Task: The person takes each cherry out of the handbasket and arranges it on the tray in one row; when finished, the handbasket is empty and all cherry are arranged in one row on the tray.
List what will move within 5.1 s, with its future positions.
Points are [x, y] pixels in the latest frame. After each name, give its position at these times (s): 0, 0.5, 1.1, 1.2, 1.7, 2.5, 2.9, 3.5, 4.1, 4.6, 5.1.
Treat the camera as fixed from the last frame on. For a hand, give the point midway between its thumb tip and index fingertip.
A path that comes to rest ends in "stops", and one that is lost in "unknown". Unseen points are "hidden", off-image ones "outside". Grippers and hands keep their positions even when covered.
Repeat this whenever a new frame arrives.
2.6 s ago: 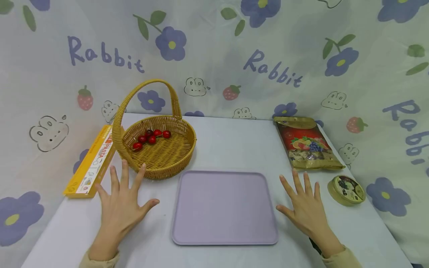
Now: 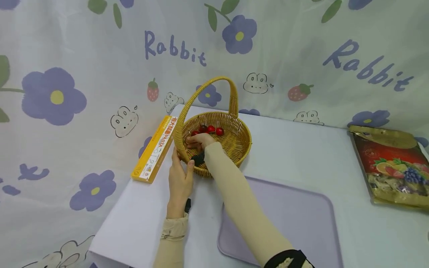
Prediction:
red cherry: [195, 134] [198, 131] [199, 129] [199, 128] [198, 120] [254, 164] [249, 184] [242, 180] stops
red cherry: [194, 155] [194, 155] [194, 155] [194, 155] [194, 155] [194, 155] [194, 155] [194, 155] [194, 155] [194, 155] [192, 143]
right hand: [182, 140] [192, 130] [195, 129] [196, 127] [193, 118] [250, 168] [245, 189] [239, 187] [231, 150] [191, 154] [184, 151]

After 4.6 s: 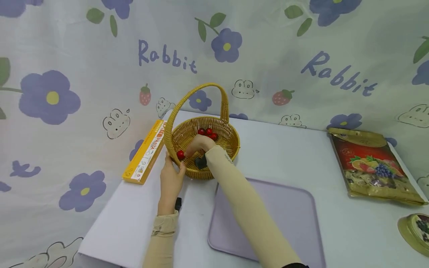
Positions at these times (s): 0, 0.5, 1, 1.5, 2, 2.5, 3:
red cherry: [181, 155] [180, 144] [179, 134] [202, 132] [241, 147] [244, 176] [241, 180]
right hand: [181, 155] [175, 153] [174, 134] [199, 133] [238, 146] [239, 173] [240, 180]

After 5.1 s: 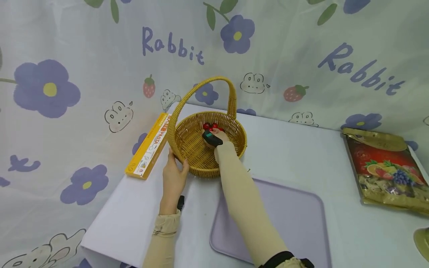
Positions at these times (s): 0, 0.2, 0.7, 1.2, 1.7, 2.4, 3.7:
red cherry: hidden [209, 128] [211, 120] [235, 129] [255, 165] [254, 184] hidden

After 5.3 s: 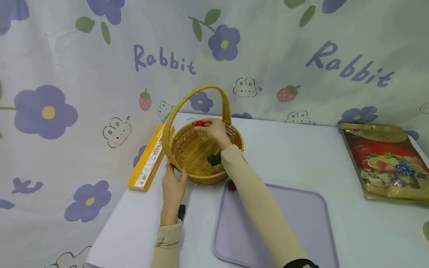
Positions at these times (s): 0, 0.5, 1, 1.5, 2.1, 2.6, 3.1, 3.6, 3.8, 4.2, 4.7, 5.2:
red cherry: [200, 124] [237, 133] [265, 177] [264, 187] stops
red cherry: hidden [224, 141] [224, 141] [224, 141] [224, 141] [224, 141] [224, 141] [224, 141] [224, 141] [224, 141] [224, 141] [203, 142]
right hand: [194, 125] [229, 133] [258, 178] [260, 188] [265, 173] [245, 152] [221, 143] [209, 140] [210, 140] [212, 140] [215, 141] [201, 144]

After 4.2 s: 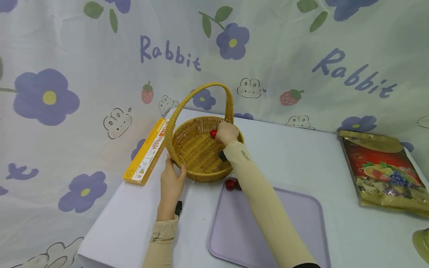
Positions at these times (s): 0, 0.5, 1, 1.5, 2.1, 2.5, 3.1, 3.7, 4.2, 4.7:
red cherry: [225, 140] [225, 140] [204, 140] hidden hidden hidden [214, 134] [221, 135] [229, 140] [243, 149]
right hand: [213, 138] [216, 139] [202, 142] [194, 140] [194, 141] [196, 141] [208, 132] [216, 131] [224, 137] [237, 146]

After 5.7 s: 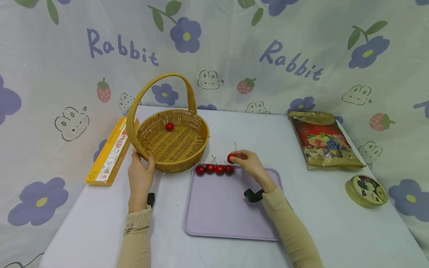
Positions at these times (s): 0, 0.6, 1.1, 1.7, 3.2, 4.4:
red cherry: [231, 158] [236, 166] [237, 170] stops
right hand: [226, 157] [232, 165] [233, 170] [234, 170] [233, 162] [211, 139]

